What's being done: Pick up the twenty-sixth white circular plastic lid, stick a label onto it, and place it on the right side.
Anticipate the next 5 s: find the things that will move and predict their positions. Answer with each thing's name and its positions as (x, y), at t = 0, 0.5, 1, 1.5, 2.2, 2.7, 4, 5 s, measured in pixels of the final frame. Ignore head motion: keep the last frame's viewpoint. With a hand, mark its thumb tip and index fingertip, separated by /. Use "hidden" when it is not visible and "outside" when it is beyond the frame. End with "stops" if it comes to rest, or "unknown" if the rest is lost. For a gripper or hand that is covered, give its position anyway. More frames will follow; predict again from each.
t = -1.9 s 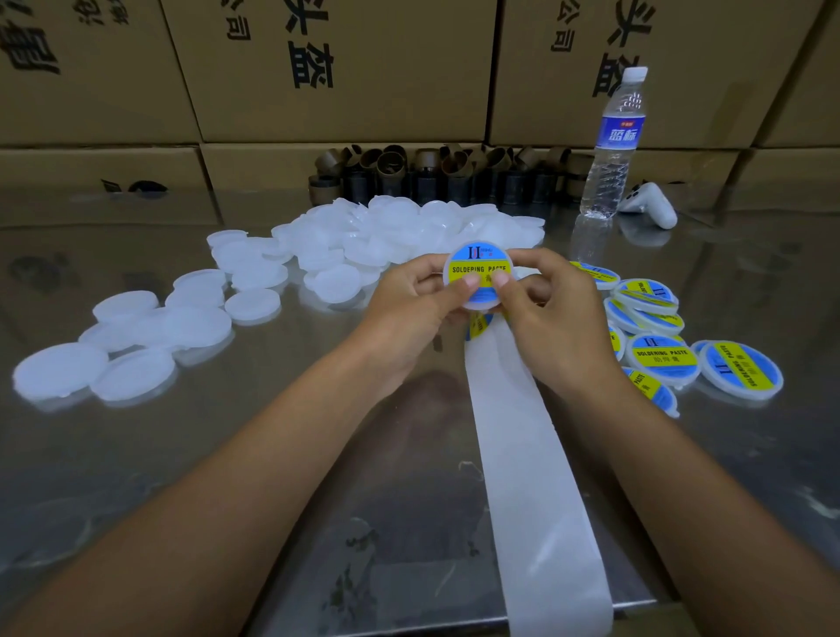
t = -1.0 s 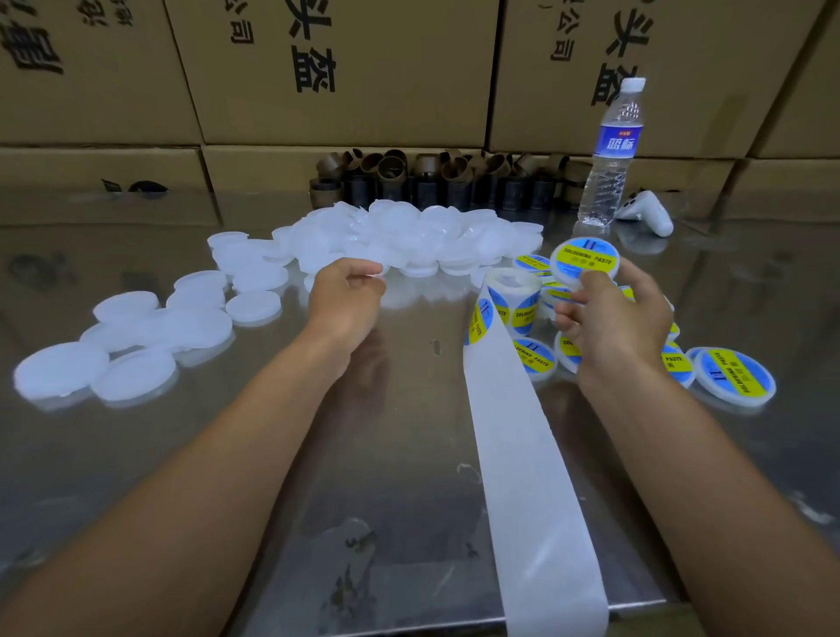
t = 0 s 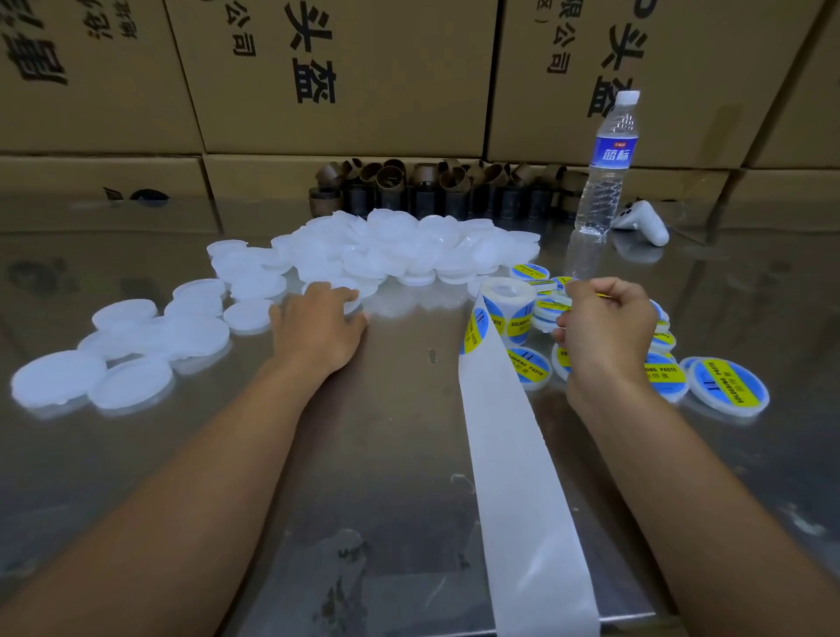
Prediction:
white round plastic lid: (345, 297) (356, 298) (385, 302) (409, 327) (469, 282) (446, 297) (443, 337) (426, 333)
label roll with long backing strip: (499, 414) (499, 414) (499, 414) (499, 414) (499, 414) (499, 414) (536, 378) (475, 378)
round blue and yellow label: (474, 330) (474, 330) (474, 330) (474, 330) (474, 330) (474, 330) (535, 291) (499, 287)
left hand: (361, 305)/(351, 285) (360, 306)/(341, 283) (367, 306)/(370, 285) (420, 331)/(396, 325) (484, 279)/(455, 241) (459, 273)/(471, 268) (458, 279)/(480, 310) (473, 290)/(475, 300)
right hand: (569, 281)/(582, 283) (563, 282)/(574, 281) (556, 285)/(567, 284) (555, 287)/(560, 285) (488, 285)/(489, 271) (470, 285)/(477, 279) (550, 294)/(558, 284) (544, 265)/(536, 281)

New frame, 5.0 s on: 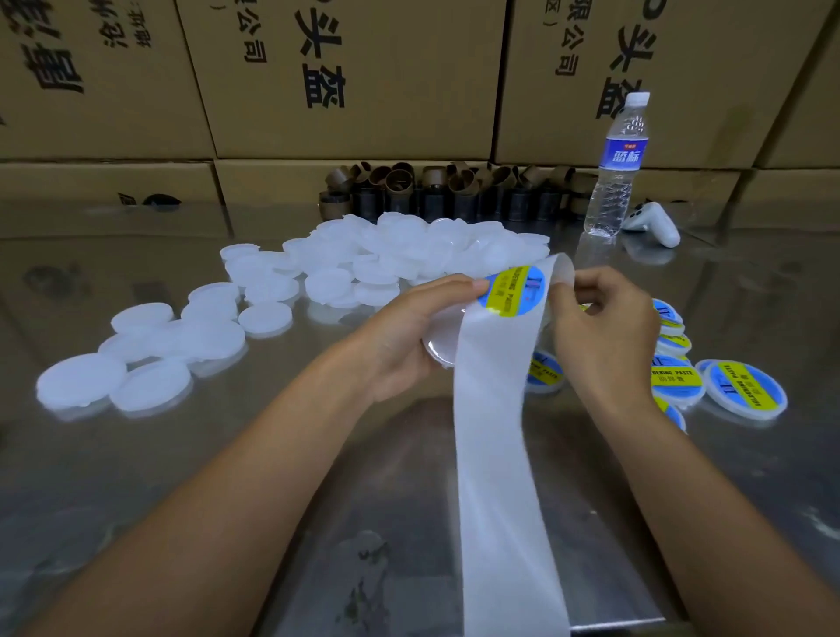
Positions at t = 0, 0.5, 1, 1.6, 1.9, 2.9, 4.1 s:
white round plastic lid: (444, 336) (430, 353) (430, 334) hidden hidden hidden (428, 348)
label roll with long backing strip: (490, 381) (521, 387) (550, 394) (497, 422) (467, 432) (464, 410) (484, 389)
round blue and yellow label: (513, 290) (519, 302) (524, 312) (458, 362) (446, 413) (462, 410) (474, 327)
round blue and yellow label: hidden hidden hidden (475, 301) (448, 353) (455, 353) (473, 281)
left hand: (489, 294)/(490, 303) (476, 308)/(478, 331) (457, 276)/(466, 296) (461, 268)/(487, 293) (460, 268)/(483, 289) (436, 271)/(459, 286) (453, 293)/(467, 308)

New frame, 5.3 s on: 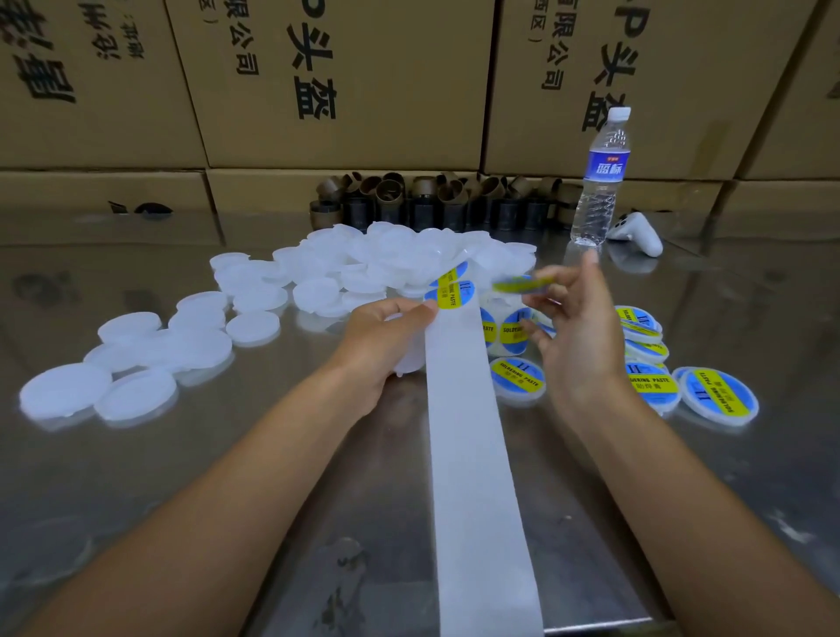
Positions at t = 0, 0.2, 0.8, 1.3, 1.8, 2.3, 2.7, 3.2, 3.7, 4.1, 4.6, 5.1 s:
white round plastic lid: (411, 353) (411, 356) (446, 344) (444, 351) (444, 358) (446, 362) (446, 361) (446, 362) (447, 362) (448, 360) (452, 353) (465, 324)
label roll with long backing strip: (462, 394) (462, 394) (468, 425) stops
round blue and yellow label: (522, 282) (510, 207) (479, 240) (501, 262) (458, 319) (451, 356) (450, 360) (447, 362) (448, 361) (448, 357) (452, 352) (466, 323)
round blue and yellow label: (451, 294) (450, 298) hidden hidden hidden hidden hidden hidden hidden hidden hidden (473, 411)
left hand: (434, 303)/(435, 320) (437, 304)/(431, 318) (428, 283)/(478, 313) (424, 285)/(465, 323) (426, 289)/(485, 318) (423, 286)/(484, 328) (423, 287)/(479, 329) (425, 288)/(488, 331) (422, 288)/(478, 327) (437, 293)/(477, 329) (456, 318)/(477, 311) (461, 310)/(484, 318)
right hand: (572, 244)/(529, 277) (490, 282)/(500, 217) (483, 283)/(476, 242) (500, 301)/(506, 257) (475, 315)/(444, 295) (451, 339)/(423, 342) (451, 343)/(422, 347) (448, 349)/(420, 347) (444, 352)/(415, 327) (446, 348)/(454, 274) (463, 316)/(493, 308) (476, 297)/(485, 322)

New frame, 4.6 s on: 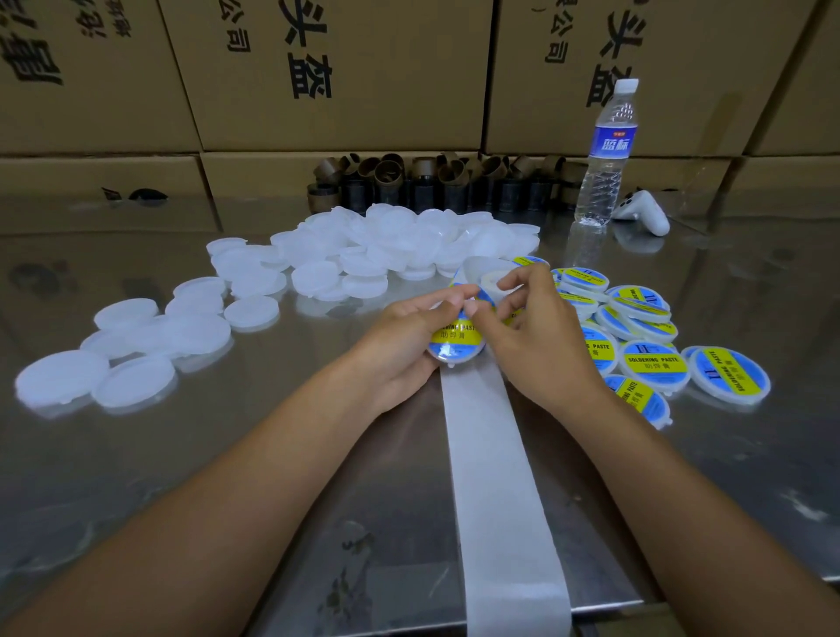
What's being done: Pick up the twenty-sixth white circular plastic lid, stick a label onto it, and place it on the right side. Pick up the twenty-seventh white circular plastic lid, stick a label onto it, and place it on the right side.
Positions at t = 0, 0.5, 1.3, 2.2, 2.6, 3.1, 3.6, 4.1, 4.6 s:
white round plastic lid: (455, 334) (470, 304) (473, 288) (569, 271) (579, 281) (582, 283) (582, 283) (582, 283) hidden
white round plastic lid: (251, 311) (251, 311) (251, 311) (251, 311) (264, 310) (280, 308) (294, 306) (484, 282) (489, 283)
round blue and yellow label: (455, 334) (470, 304) (473, 288) (569, 269) (578, 279) (572, 281) hidden hidden hidden
left hand: (459, 299)/(481, 291) (464, 291)/(488, 298) (476, 305)/(484, 292) (365, 280)/(373, 274) (296, 300)/(289, 281) (288, 314)/(280, 307) (301, 304)/(274, 291) (495, 316)/(480, 241) (482, 317)/(480, 234)
right hand: (467, 296)/(497, 288) (480, 277)/(490, 302) (498, 270)/(497, 280) (580, 271)/(583, 265) (588, 287)/(600, 275) (594, 278)/(607, 263) (640, 281)/(650, 260) (513, 257)/(496, 278) (497, 277)/(488, 279)

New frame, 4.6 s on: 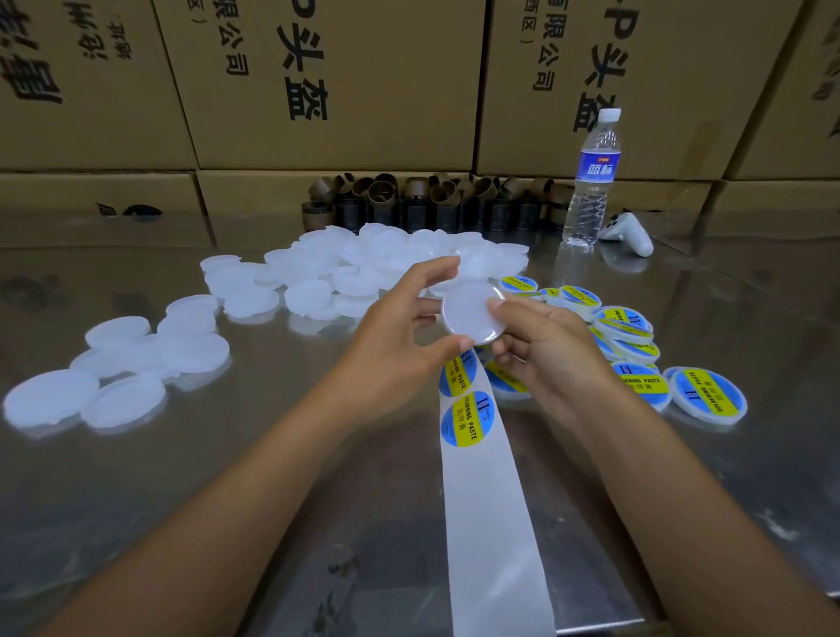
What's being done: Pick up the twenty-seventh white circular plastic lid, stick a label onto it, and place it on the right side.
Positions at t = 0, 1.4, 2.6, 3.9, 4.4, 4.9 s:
white round plastic lid: (472, 311) (405, 314) (415, 354) (410, 332) (402, 331) (439, 345)
label roll with long backing strip: (474, 439) (487, 394) (463, 389) (466, 387) (457, 385) (452, 418)
round blue and yellow label: (467, 419) (482, 367) (463, 334) (511, 279) (477, 234) (474, 258)
left hand: (470, 339)/(467, 260) (424, 281)/(427, 277) (449, 311)/(470, 319) (437, 313)/(442, 331) (427, 320)/(431, 331) (433, 286)/(489, 317)
right hand: (484, 300)/(475, 302) (487, 328)/(490, 316) (455, 315)/(452, 301) (501, 274)/(500, 333) (462, 297)/(466, 240) (477, 292)/(465, 249)

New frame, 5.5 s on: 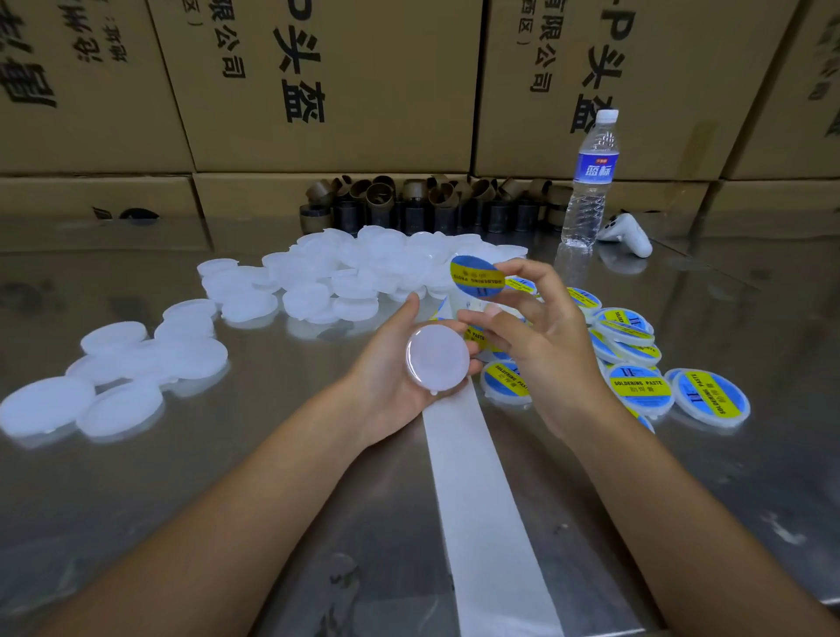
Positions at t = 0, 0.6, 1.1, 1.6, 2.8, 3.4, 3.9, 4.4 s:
white round plastic lid: (437, 356) (440, 361) (441, 362) (441, 362) (447, 362) (449, 366) (454, 345) (465, 334)
round blue and yellow label: (478, 276) (458, 325) (447, 361) (445, 363) (447, 361) (449, 366) (454, 345) (465, 334)
left hand: (415, 294)/(465, 333) (419, 295)/(487, 322) (419, 295)/(485, 337) (417, 293)/(488, 337) (413, 286)/(494, 325) (459, 334)/(485, 349) (462, 330)/(481, 329) (451, 314)/(471, 325)
right hand: (477, 309)/(489, 270) (471, 317)/(443, 296) (455, 346)/(416, 352) (451, 355)/(418, 360) (445, 355)/(433, 280) (462, 332)/(462, 317) (467, 320)/(470, 337) (484, 299)/(484, 327)

